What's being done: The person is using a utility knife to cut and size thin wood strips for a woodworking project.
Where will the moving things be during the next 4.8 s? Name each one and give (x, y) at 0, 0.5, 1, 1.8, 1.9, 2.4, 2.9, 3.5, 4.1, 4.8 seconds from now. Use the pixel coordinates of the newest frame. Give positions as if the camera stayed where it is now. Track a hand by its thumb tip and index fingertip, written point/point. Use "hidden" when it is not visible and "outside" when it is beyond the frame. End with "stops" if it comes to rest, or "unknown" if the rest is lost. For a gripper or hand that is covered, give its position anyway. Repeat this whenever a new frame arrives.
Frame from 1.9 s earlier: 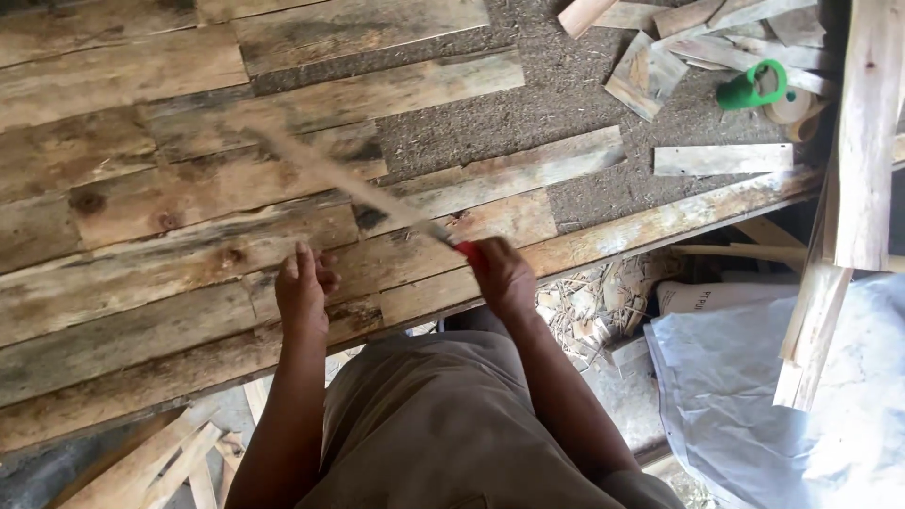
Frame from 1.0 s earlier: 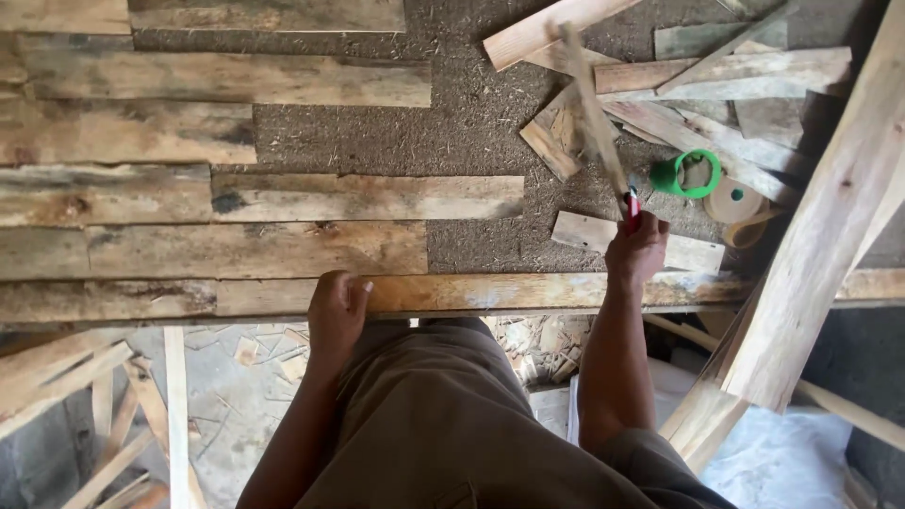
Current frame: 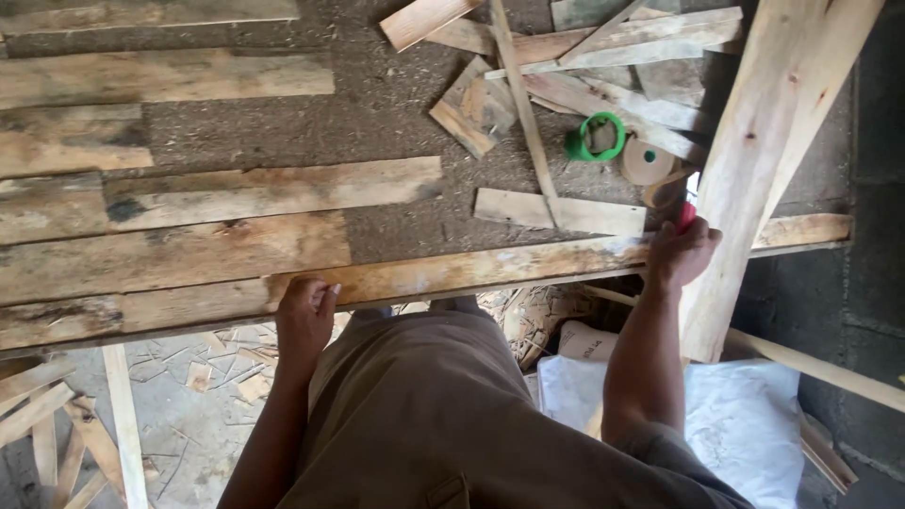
red utility knife: (687, 209) (699, 205) (768, 249) (776, 397) (785, 393) (736, 322) (728, 322) (631, 237) (630, 218) (673, 289)
wide pale wood strip with small knots: (752, 134) (767, 131) (813, 158) (804, 261) (789, 260) (743, 194) (742, 202) (649, 144) (540, 105) (585, 104)
left hand: (336, 286)/(325, 284) (404, 275)/(396, 270) (401, 275)/(391, 265) (416, 273)/(408, 262) (427, 274)/(418, 266) (521, 322)/(517, 302) (523, 343)/(523, 306) (449, 212)/(439, 233) (347, 186)/(333, 210) (379, 186)/(368, 209)
right hand: (669, 221)/(685, 223) (697, 220)/(698, 230) (779, 259)/(767, 271) (750, 386)/(752, 386) (745, 374)/(752, 369) (702, 311)/(711, 290) (698, 307)/(705, 287) (601, 225)/(620, 205) (606, 212)/(612, 199) (640, 292)/(692, 301)

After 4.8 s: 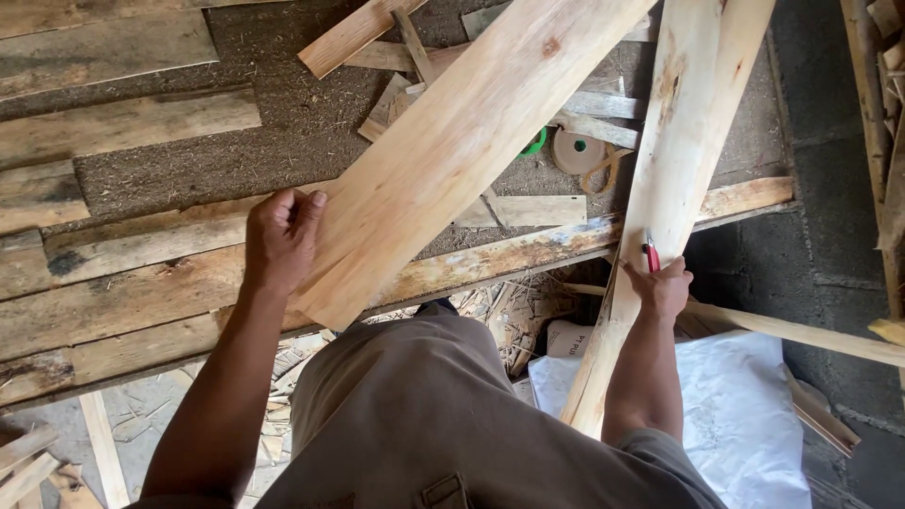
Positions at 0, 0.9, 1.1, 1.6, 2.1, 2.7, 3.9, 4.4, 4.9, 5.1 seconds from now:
red utility knife: (652, 256) (722, 298) (721, 324) (728, 368) (710, 319) (539, 235) (494, 224) (410, 232) (409, 228) (438, 220)
wide pale wood strip with small knots: (509, 82) (619, 104) (622, 122) (622, 150) (629, 150) (666, 143) stops
wide pale wood strip with dark knot streak: (680, 106) (723, 138) (738, 154) (781, 187) (780, 151) (644, 78) (354, 221) (228, 240) (106, 283) (28, 321)
left hand: (323, 196)/(317, 220) (456, 200)/(446, 226) (467, 216)/(456, 243) (500, 260)/(492, 285) (528, 273)/(516, 277) (441, 247)/(440, 230) (133, 295)/(130, 289) (53, 323)/(80, 299) (36, 332)/(63, 339) outside
right hand: (620, 264)/(673, 266) (700, 298)/(700, 299) (705, 326)/(703, 330) (707, 362)/(701, 359) (677, 302)/(683, 299) (519, 221)/(519, 228) (471, 213)/(473, 216) (388, 219)/(388, 220) (396, 213)/(388, 219) (423, 207)/(420, 214)

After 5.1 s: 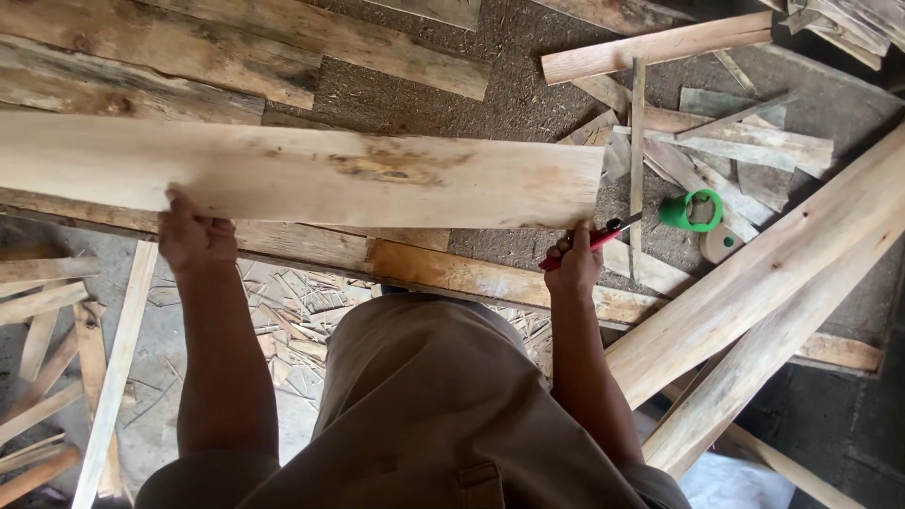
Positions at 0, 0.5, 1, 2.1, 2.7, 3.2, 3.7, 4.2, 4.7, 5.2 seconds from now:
red utility knife: (598, 239) (524, 216) (601, 170) (618, 155) (670, 179) (659, 191) (664, 188) (580, 197) (526, 163) (564, 156)
wide pale wood strip with dark knot streak: (290, 173) (227, 180) (148, 184) (189, 221) (281, 132) (359, 93) (312, 79) (332, 98) (422, 127) (459, 113)
square weathered wood offcut: (600, 139) (600, 139) (600, 139) (566, 133) (662, 122) (667, 130) (666, 111) stops
left hand: (163, 190)/(177, 184) (322, 212)/(315, 202) (223, 226)/(205, 220) (243, 259)/(225, 247) (336, 204)/(326, 193) (384, 157)/(378, 144) (281, 122)/(296, 149) (255, 133)/(259, 142) (381, 91)/(349, 100) (405, 76)/(394, 40)
right hand: (591, 222)/(582, 226) (506, 211)/(505, 213) (584, 183)/(597, 179) (597, 152)/(595, 159) (656, 162)/(655, 162) (658, 175)/(652, 169) (652, 172)/(649, 168) (559, 198)/(560, 191) (496, 163)/(496, 152) (535, 149)/(543, 142)

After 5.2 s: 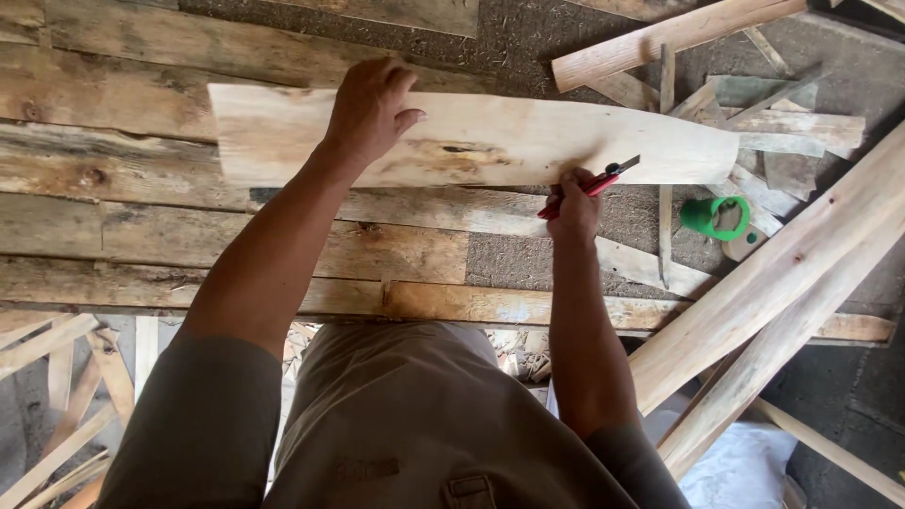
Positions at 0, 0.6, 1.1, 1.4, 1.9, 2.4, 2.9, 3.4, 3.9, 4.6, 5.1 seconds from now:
red utility knife: (595, 185) (601, 167) (601, 167) (601, 167) (607, 168) (616, 158) (641, 166) (639, 181) (531, 136) (502, 108) (501, 108)
wide pale wood strip with dark knot streak: (481, 140) (495, 114) (499, 117) (495, 114) (503, 120) (510, 107) (543, 115) (539, 118) (535, 119) stops
left hand: (426, 120)/(413, 82) (273, 147)/(236, 116) (275, 147)/(247, 120) (277, 141)/(251, 116) (283, 148)/(260, 126) (287, 145)/(263, 118) (346, 146)/(317, 112) (363, 133)/(333, 107) (477, 138)/(496, 86) (476, 153)/(487, 100) (477, 153)/(489, 96)
right hand: (564, 177)/(573, 170) (572, 155)/(582, 151) (571, 158)/(581, 153) (569, 162)/(578, 156) (577, 164)/(585, 157) (584, 154)/(593, 145) (609, 164)/(623, 153) (618, 171)/(625, 170) (529, 150)/(543, 122) (508, 140)/(510, 97) (506, 145)/(508, 96)

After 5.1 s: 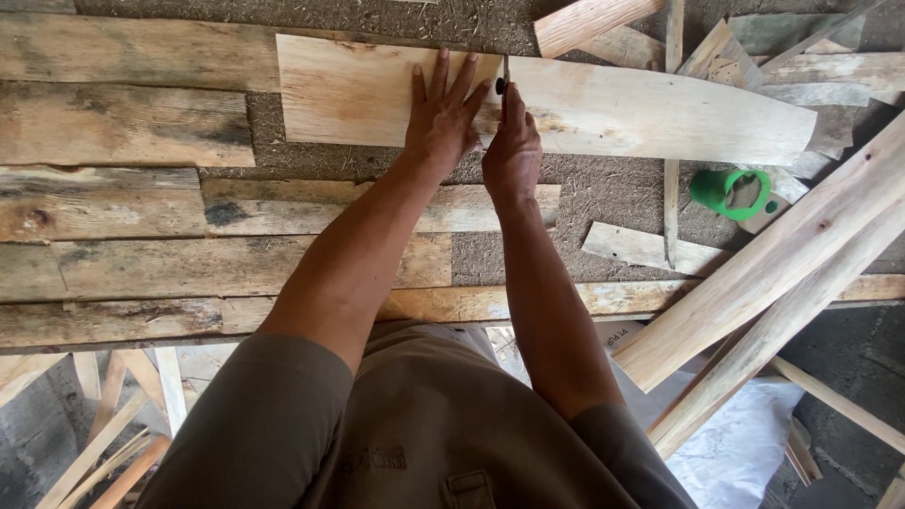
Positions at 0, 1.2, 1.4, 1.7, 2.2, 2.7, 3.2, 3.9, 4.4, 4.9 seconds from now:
red utility knife: (505, 95) (510, 95) (509, 93) (511, 93) (509, 92) (509, 92) (514, 114) (520, 100) (619, 207) (687, 211)
left hand: (478, 146)/(490, 79) (482, 149)/(492, 80) (486, 150)/(491, 80) (485, 147)/(493, 78) (487, 147)/(494, 77) (486, 150)/(494, 78) (485, 144)/(500, 74) (484, 144)/(496, 75) (496, 149)/(510, 66) (489, 159)/(505, 72)
right hand: (512, 137)/(513, 82) (519, 133)/(519, 82) (518, 127)/(519, 82) (518, 127)/(522, 81) (522, 137)/(519, 79) (520, 119)/(517, 85) (526, 136)/(518, 105) (526, 122)/(544, 91) (622, 224)/(615, 228) (681, 220)/(692, 216)

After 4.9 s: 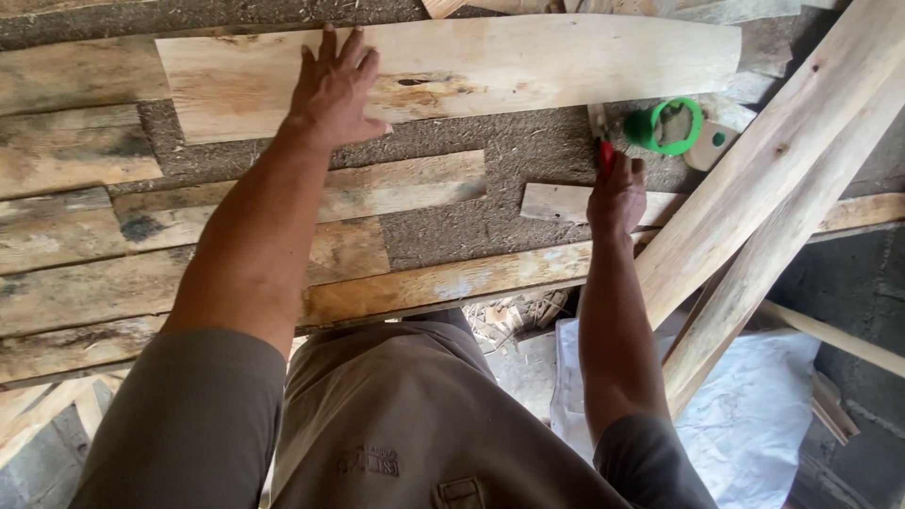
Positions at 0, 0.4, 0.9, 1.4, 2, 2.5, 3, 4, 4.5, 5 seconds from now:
red utility knife: (605, 153) (594, 199) (550, 323) (416, 205) (411, 197) (411, 197) (409, 198) (408, 199) (418, 123) (393, 61)
long narrow wood stick: (597, 113) (576, 112) (538, 249) (407, 116) (406, 110) (406, 109) (403, 108) (404, 111) (403, 126) (401, 135)
left hand: (382, 133)/(373, 42) (376, 134)/(355, 47) (386, 113)/(372, 41) (381, 111)/(357, 26) (374, 105)/(387, 47) (372, 107)/(388, 47) (368, 107)/(385, 45) (384, 109)/(386, 49) (393, 122)/(378, 52) (384, 125)/(376, 52)
right hand: (601, 163)/(611, 157) (589, 215)/(603, 212) (542, 328)/(552, 322) (419, 218)/(424, 193) (409, 212)/(420, 181) (410, 211)/(422, 183) (406, 211)/(420, 183) (402, 211)/(414, 181) (422, 137)/(431, 104) (406, 80)/(400, 48)

